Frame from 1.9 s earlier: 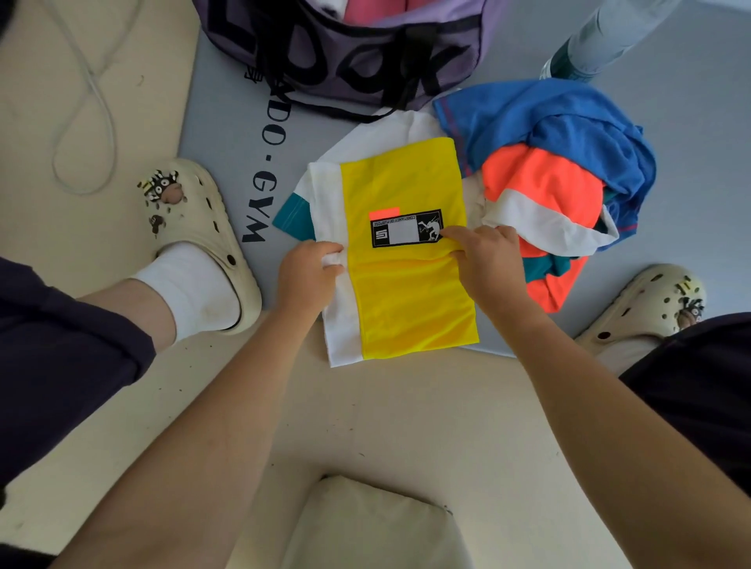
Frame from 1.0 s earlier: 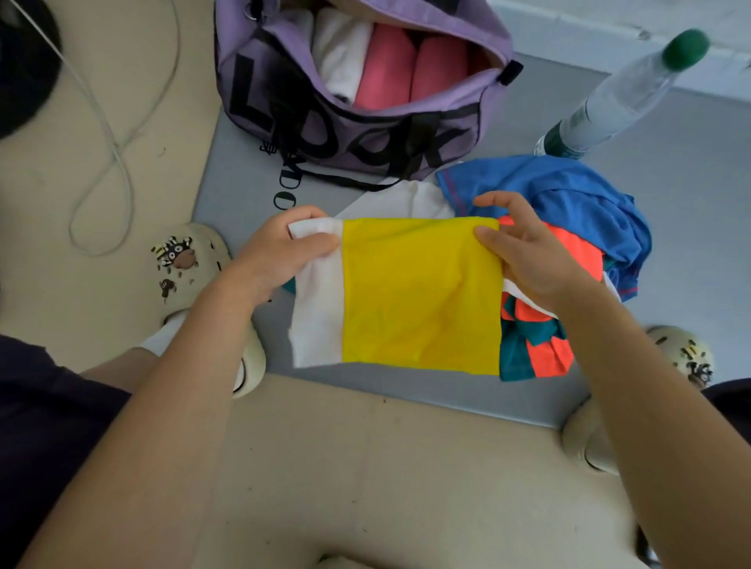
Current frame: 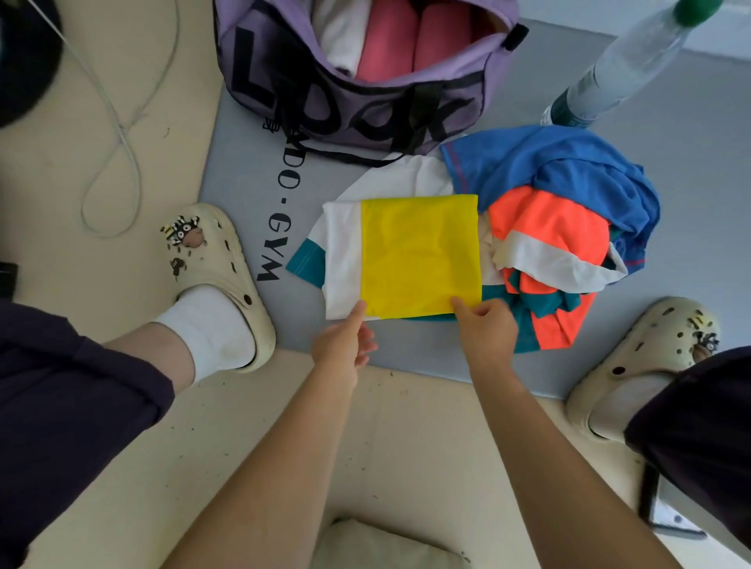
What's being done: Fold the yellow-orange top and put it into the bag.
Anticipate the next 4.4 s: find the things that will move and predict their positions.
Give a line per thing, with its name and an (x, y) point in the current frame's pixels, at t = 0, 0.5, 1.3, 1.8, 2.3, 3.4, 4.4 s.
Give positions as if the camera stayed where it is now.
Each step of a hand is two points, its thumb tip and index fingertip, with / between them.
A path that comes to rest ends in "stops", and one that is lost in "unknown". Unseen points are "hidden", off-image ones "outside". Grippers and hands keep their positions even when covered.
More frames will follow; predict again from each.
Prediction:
yellow top with white band: (404, 257) (404, 256) (405, 257) (402, 253) (407, 251) (408, 260) (374, 29)
left hand: (363, 303)/(365, 328) (368, 300)/(375, 312) (381, 303)/(378, 311) (350, 310)/(345, 311) (361, 232)/(343, 214) (374, 252)/(358, 256) (321, 12)/outside
right hand: (453, 299)/(468, 317) (444, 303)/(452, 320) (459, 284)/(483, 306) (457, 297)/(469, 298) (443, 222)/(464, 206) (448, 254)/(458, 246) (416, 20)/(438, 25)

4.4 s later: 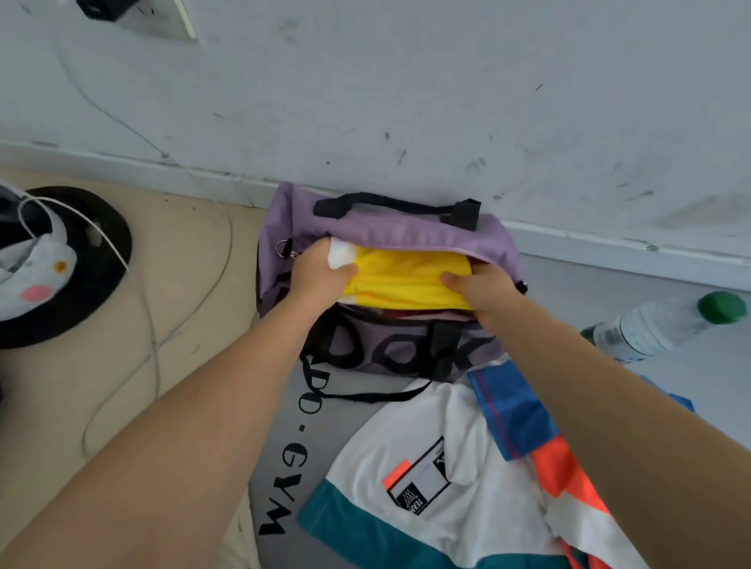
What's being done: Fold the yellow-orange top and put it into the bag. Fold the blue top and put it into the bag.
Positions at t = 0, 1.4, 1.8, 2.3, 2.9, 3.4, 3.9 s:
yellow top with white band: (401, 277) (374, 256) stops
blue top with pink seams: (516, 405) (653, 433) outside hidden hidden hidden hidden
neon orange top with white band: (573, 493) (573, 493) outside hidden hidden hidden hidden
left hand: (355, 265)/(337, 246) (737, 488)/(694, 420) outside unknown
right hand: (440, 274)/(459, 270) (713, 439)/(718, 439) unknown

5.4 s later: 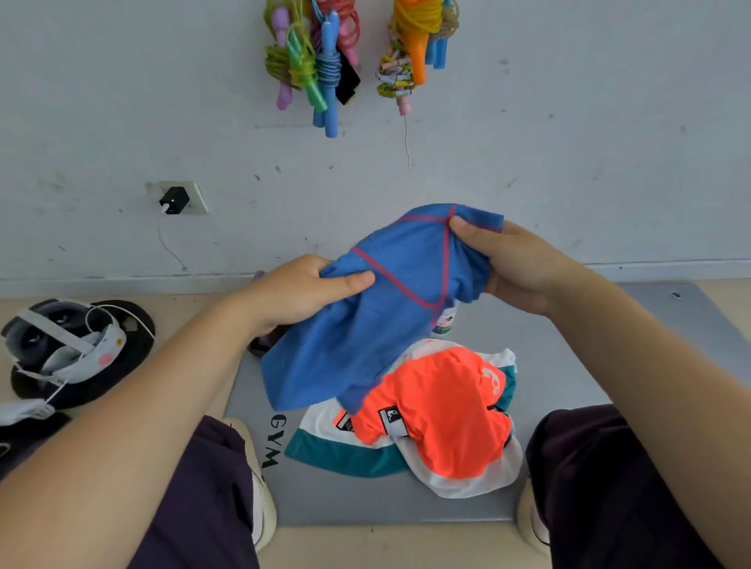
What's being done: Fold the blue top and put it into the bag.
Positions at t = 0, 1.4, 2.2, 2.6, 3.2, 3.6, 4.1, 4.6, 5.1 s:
blue top with pink seams: (375, 305) (355, 355) (421, 351) (391, 345) (401, 362) (416, 354) (392, 392) (380, 362) (378, 360)
left hand: (380, 283)/(372, 299) (403, 274)/(398, 286) (414, 328)/(423, 309) (379, 268)/(382, 281) (387, 302)/(394, 298) (402, 302)/(399, 309) (391, 294)/(410, 268) (379, 261)/(385, 264) (384, 267)/(381, 283)
right hand: (449, 223)/(428, 225) (401, 273)/(396, 343) (423, 249)/(412, 237) (446, 247)/(428, 234) (430, 254)/(435, 272) (436, 252)/(428, 260) (409, 241)/(404, 233) (377, 283)/(392, 271) (388, 271)/(384, 276)

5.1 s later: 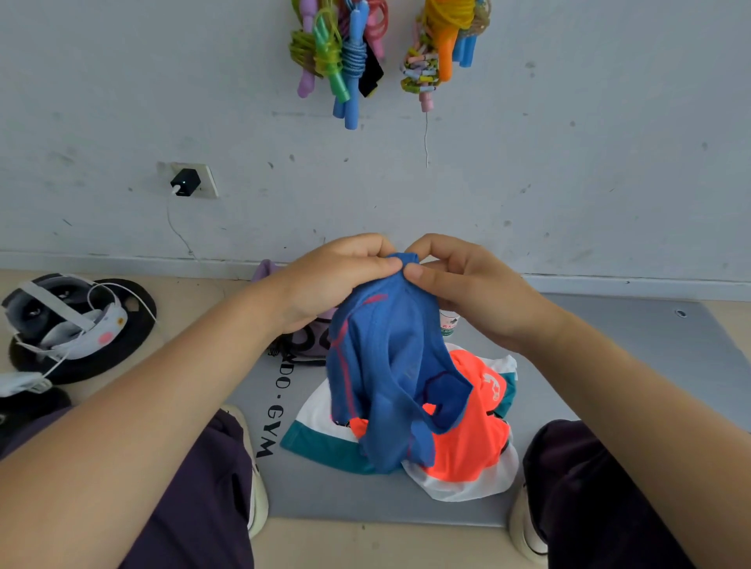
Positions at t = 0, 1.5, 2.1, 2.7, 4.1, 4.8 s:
blue top with pink seams: (391, 358) (405, 370) (409, 377) (410, 353) (427, 400) (394, 454)
left hand: (403, 264)/(400, 279) (311, 241)/(315, 257) (325, 264)/(322, 276) (332, 260)/(324, 264) (311, 205)/(291, 251) (339, 377)/(322, 379)
right hand: (407, 267)/(403, 272) (489, 283)/(487, 291) (487, 289)/(499, 305) (514, 239)/(509, 254) (579, 214)/(524, 273) (435, 366)/(442, 365)

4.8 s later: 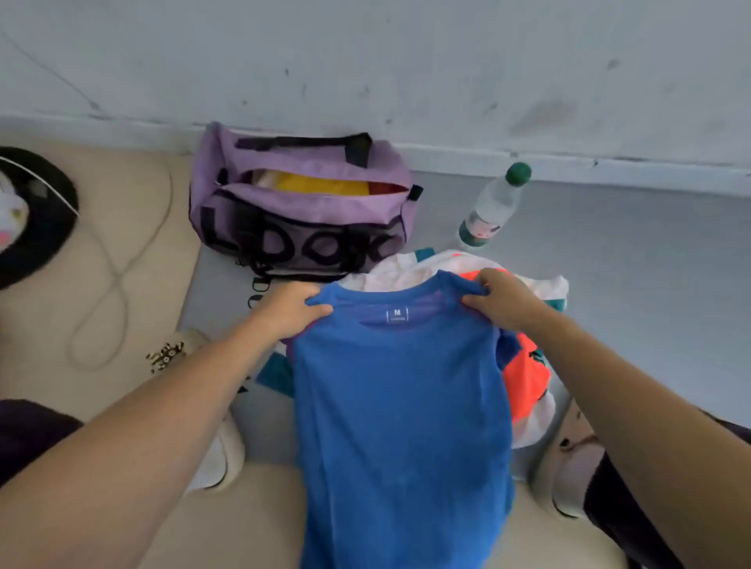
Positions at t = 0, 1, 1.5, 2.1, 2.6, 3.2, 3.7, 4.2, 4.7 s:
blue top with pink seams: (401, 417) (385, 425) (390, 426) (378, 385) (429, 298) (412, 396) (413, 335) (453, 293) (399, 361)
left hand: (329, 308)/(303, 314) (294, 373)/(305, 389) (305, 377)/(312, 382) (216, 292)/(215, 300) (66, 232)/(59, 170) (42, 229)/(53, 201) (7, 201)/(20, 211) (111, 150)/(125, 179) (282, 414)/(272, 413)
right hand: (465, 300)/(477, 301) (458, 384)/(467, 394) (471, 377)/(468, 384) (561, 300)/(558, 301) outside outside outside outside (513, 419)/(514, 417)

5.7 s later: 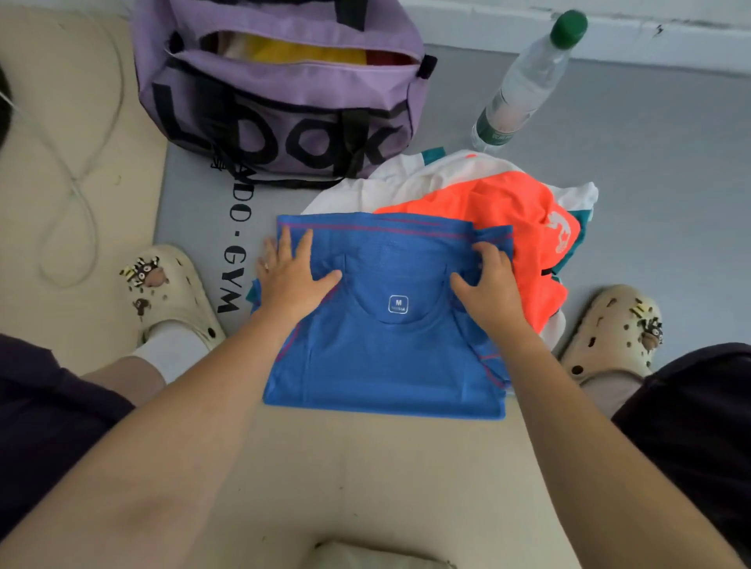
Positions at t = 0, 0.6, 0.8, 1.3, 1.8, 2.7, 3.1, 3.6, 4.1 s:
blue top with pink seams: (393, 323) (392, 323) (393, 321) (392, 312) (392, 308) (398, 313) (397, 310) (401, 322) (586, 437)
left hand: (337, 272)/(305, 231) (345, 276)/(332, 273) (340, 269)/(336, 266) (331, 236)/(331, 236) (378, 270)/(370, 265) (295, 374)/(283, 380) (286, 384)/(284, 385) (279, 347)/(262, 349) (493, 356)/(589, 321)
right hand: (455, 278)/(473, 252) (452, 285)/(465, 277) (461, 276)/(467, 274) (469, 241)/(467, 243) (477, 267)/(484, 266) (492, 390)/(508, 393) (490, 400)/(495, 402) (504, 362)/(521, 359) unknown

